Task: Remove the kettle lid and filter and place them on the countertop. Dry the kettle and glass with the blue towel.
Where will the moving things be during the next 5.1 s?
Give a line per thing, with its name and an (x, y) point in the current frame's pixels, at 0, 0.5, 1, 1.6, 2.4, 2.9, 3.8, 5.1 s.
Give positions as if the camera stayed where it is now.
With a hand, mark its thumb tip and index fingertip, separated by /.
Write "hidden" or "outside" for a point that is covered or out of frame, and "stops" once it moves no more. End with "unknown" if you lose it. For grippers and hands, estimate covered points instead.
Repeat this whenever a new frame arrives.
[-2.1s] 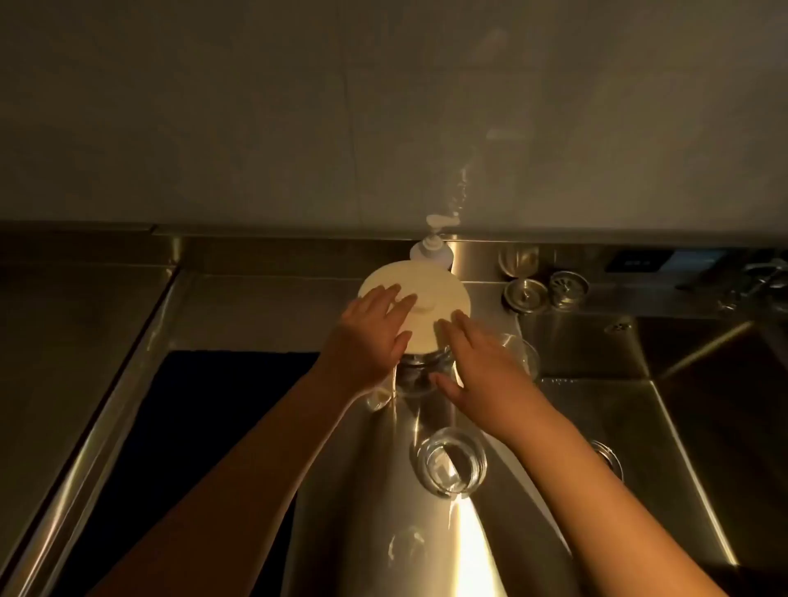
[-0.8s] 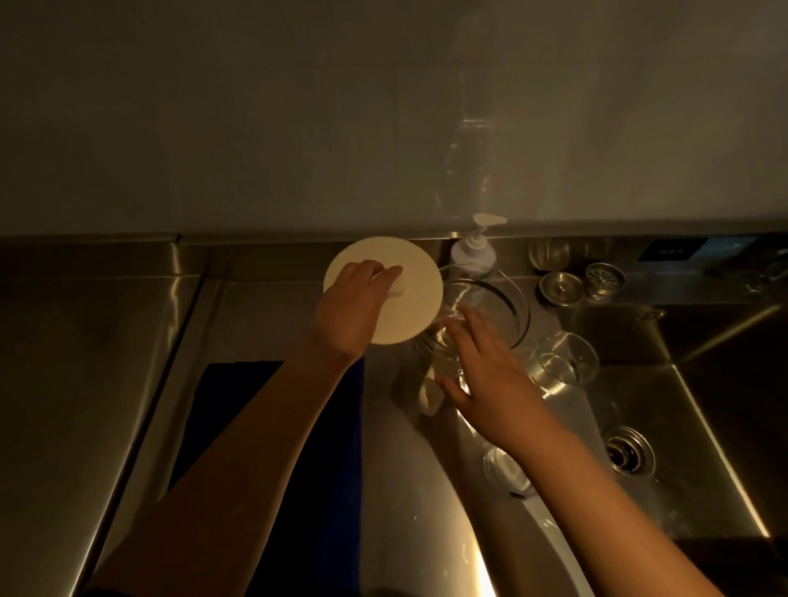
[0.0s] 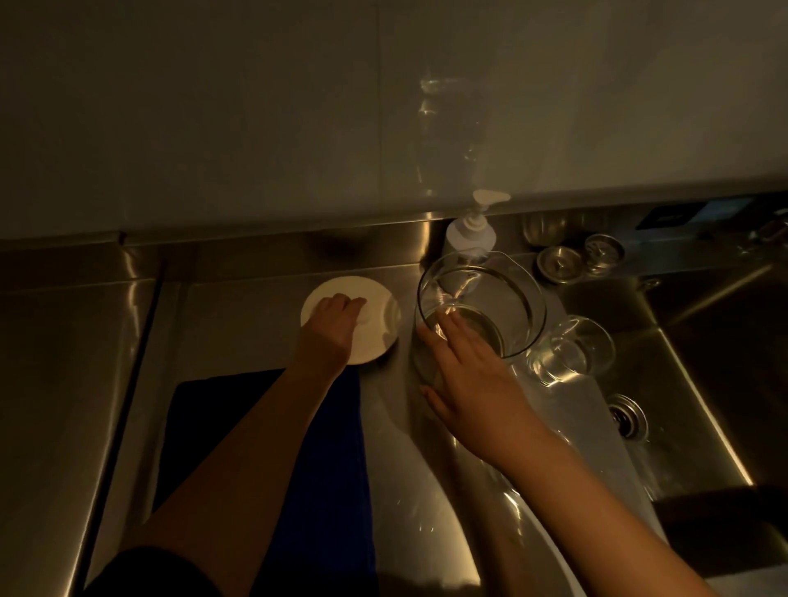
glass kettle with cream base and handle: (478, 315) (478, 315) (478, 315) (478, 315) (478, 315) (478, 315) (483, 340) (174, 551)
small clear glass cup: (573, 351) (573, 351) (573, 351) (573, 351) (573, 351) (573, 351) (572, 351) (334, 499)
left hand: (348, 337)/(356, 301) (347, 351)/(357, 321) (430, 369)/(422, 325) (464, 423)/(462, 371) (462, 397)/(457, 365) (476, 399)/(459, 367) (479, 384)/(472, 348) outside/(65, 575)
right hand: (416, 384)/(418, 314) (421, 385)/(418, 317) (444, 399)/(433, 332) (543, 478)/(540, 404) (566, 396)/(563, 336) (552, 366)/(545, 314) (569, 385)/(559, 329) (301, 578)/(272, 499)

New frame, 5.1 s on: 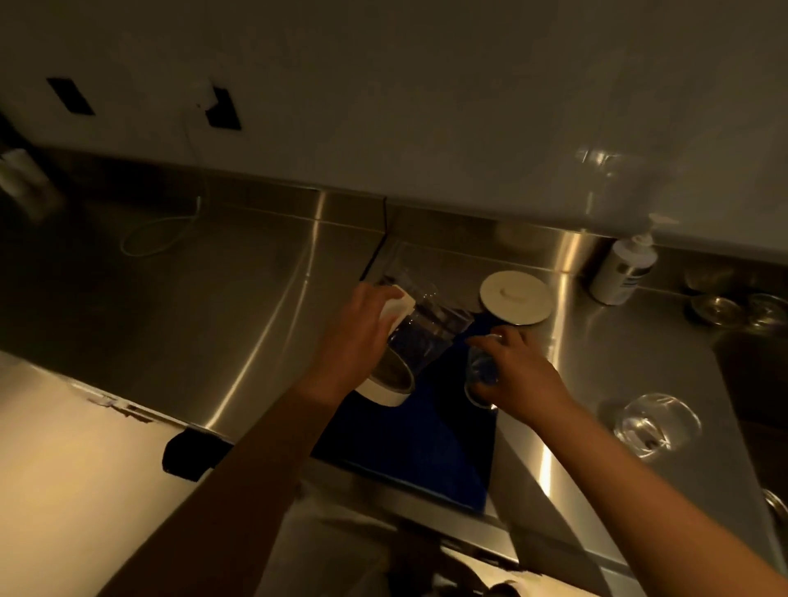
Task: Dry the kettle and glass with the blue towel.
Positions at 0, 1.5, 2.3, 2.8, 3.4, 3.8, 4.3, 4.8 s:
glass kettle with cream base and handle: (412, 332) (381, 355) (402, 341) (438, 315) (451, 321) (460, 325) (449, 318) (428, 292)
small clear glass cup: (485, 375) (460, 417) (479, 408) stops
left hand: (392, 314)/(399, 291) (376, 363)/(390, 358) (392, 297)/(403, 273) (451, 304)/(432, 234) (439, 344)/(429, 256) (452, 347)/(454, 260) (447, 333)/(444, 252) (433, 311)/(467, 242)
right hand: (471, 385)/(467, 333) (426, 388)/(448, 329) (432, 339)/(413, 277) (451, 296)/(453, 252) (486, 284)/(482, 264) (483, 312)/(470, 272) (469, 301)/(449, 275) (469, 291)/(461, 264)

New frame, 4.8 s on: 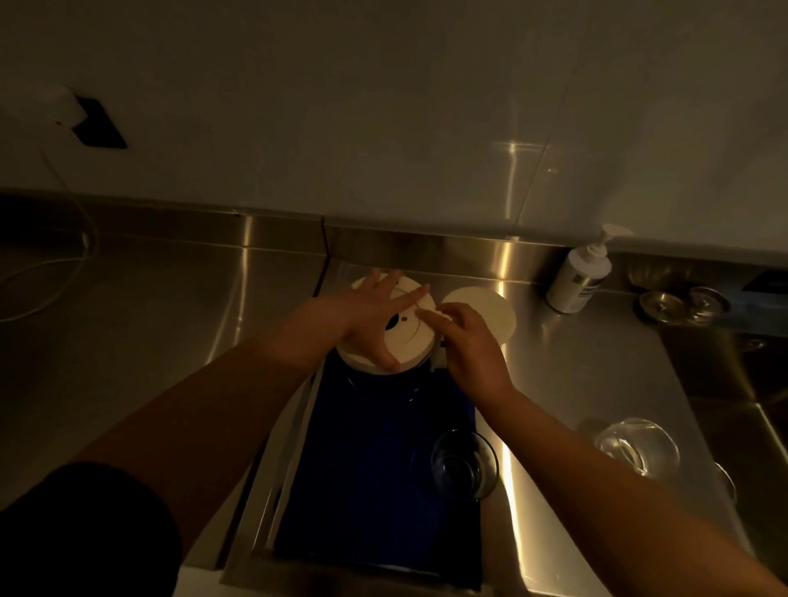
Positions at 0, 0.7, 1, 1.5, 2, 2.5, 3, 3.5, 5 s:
small clear glass cup: (463, 465) (463, 465) (463, 465) (448, 473) (410, 470) (398, 465) (382, 466) (400, 460) (395, 468)
left hand: (397, 370)/(425, 283) (411, 393)/(427, 324) (416, 456)/(429, 391) (423, 510)/(416, 430) (420, 512)/(397, 427) (394, 485)/(391, 433) (374, 487)/(376, 429) (395, 480)/(396, 413) (401, 502)/(400, 441)
right hand: (435, 342)/(422, 309) (440, 383)/(430, 351) (426, 501)/(419, 428) (433, 497)/(419, 426) (394, 501)/(391, 436) (396, 506)/(390, 430) (402, 511)/(390, 437) (413, 499)/(403, 429) (420, 515)/(405, 468)

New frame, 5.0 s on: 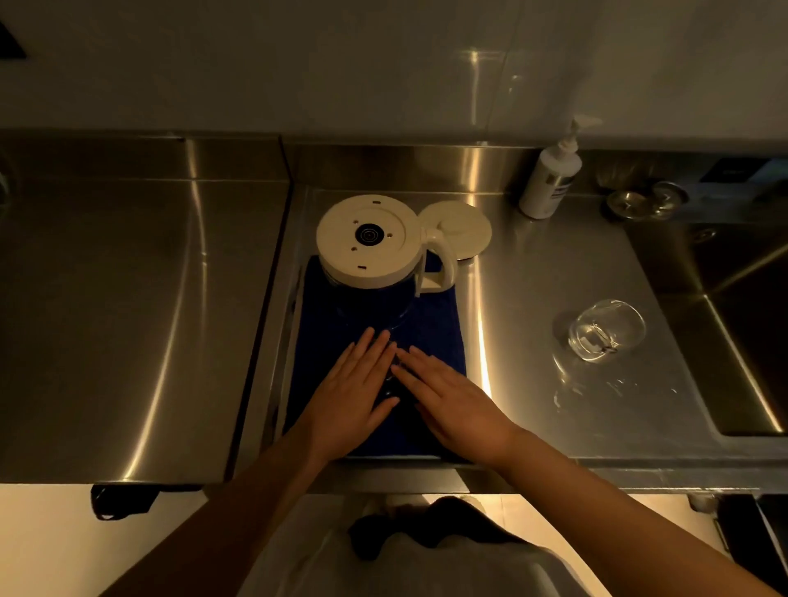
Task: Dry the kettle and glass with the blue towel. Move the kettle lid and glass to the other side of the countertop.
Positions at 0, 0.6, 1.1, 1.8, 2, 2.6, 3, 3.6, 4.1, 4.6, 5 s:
round cream kettle lid: (454, 230) (454, 230) (454, 230) (454, 230) (454, 230) (463, 233) (507, 259) (516, 347) (291, 555) outside outside
clear drinking glass: (606, 328) (606, 328) (607, 325) (574, 282) (570, 278) (569, 280) (588, 298) (614, 364) (427, 569) outside outside
left hand: (396, 395)/(390, 341) (549, 342)/(543, 295) (587, 345)/(576, 300) (485, 234)/(474, 206) (462, 247)/(464, 209) (474, 243)/(473, 217) (516, 263)/(517, 244) (531, 355)/(538, 321) outside/(311, 520) outside outside
right hand: (416, 403)/(397, 363) (604, 340)/(601, 295) (603, 342)/(599, 295) (568, 300)/(567, 253) (565, 294)/(563, 248) (566, 295)/(562, 249) (586, 309)/(583, 269) (622, 393)/(607, 328) outside/(388, 532) outside outside

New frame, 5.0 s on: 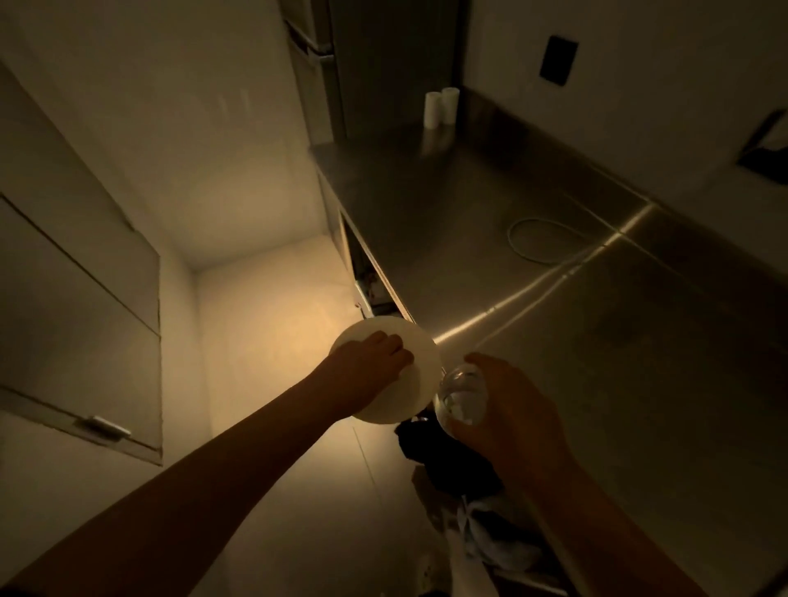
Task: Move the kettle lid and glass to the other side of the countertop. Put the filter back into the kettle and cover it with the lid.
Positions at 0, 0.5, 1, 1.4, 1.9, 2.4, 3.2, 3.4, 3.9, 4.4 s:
round cream kettle lid: (385, 369) (348, 242) (351, 175) (356, 163) (362, 168) (367, 168) (367, 168) hidden hidden hidden
clear drinking glass: (463, 396) (395, 245) (387, 175) (394, 147) (400, 143) (401, 147) (401, 147) hidden hidden hidden
left hand: (379, 390)/(407, 348) (336, 245)/(360, 217) (342, 167)/(361, 151) (349, 149)/(366, 139) (355, 150)/(371, 147) (357, 178)/(377, 172) (411, 275)/(439, 272) (432, 309)/(461, 303) (536, 461)/(571, 456) outside
right hand: (440, 416)/(462, 359) (369, 243)/(392, 209) (365, 170)/(385, 144) (375, 139)/(396, 118) (383, 130)/(405, 118) (389, 168)/(407, 170) (420, 276)/(446, 272) (451, 311)/(479, 307) (578, 467)/(621, 464) outside

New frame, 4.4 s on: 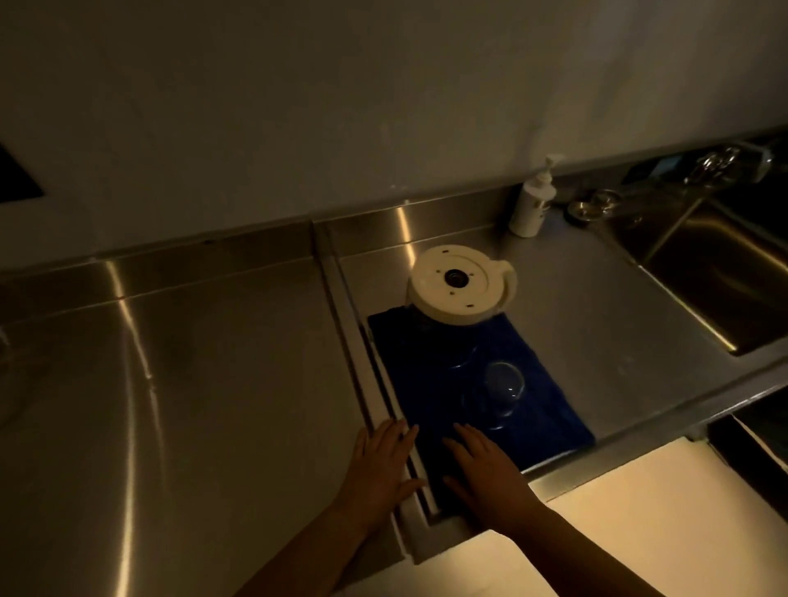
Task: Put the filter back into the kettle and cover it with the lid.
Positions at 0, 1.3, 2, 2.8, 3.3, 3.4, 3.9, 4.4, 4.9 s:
glass kettle with cream base and handle: (453, 302) (453, 302) (453, 302) (453, 302) (453, 302) (453, 302) (453, 302) (453, 302) (471, 308)
small clear glass cup: (500, 388) (518, 381) (471, 421) (493, 408) (487, 399) (494, 391) hidden hidden hidden
left hand: (424, 473)/(415, 418) (518, 393)/(510, 356) (463, 441)/(443, 398) (501, 421)/(461, 369) (501, 414)/(456, 361) (505, 413)/(464, 356) (509, 391)/(490, 354) stops
right hand: (443, 473)/(440, 430) (535, 383)/(515, 351) (487, 438)/(456, 390) (502, 431)/(468, 383) (490, 426)/(461, 372) (497, 411)/(467, 363) (486, 321)/(460, 280) (505, 303)/(472, 267) (511, 318)/(495, 281)

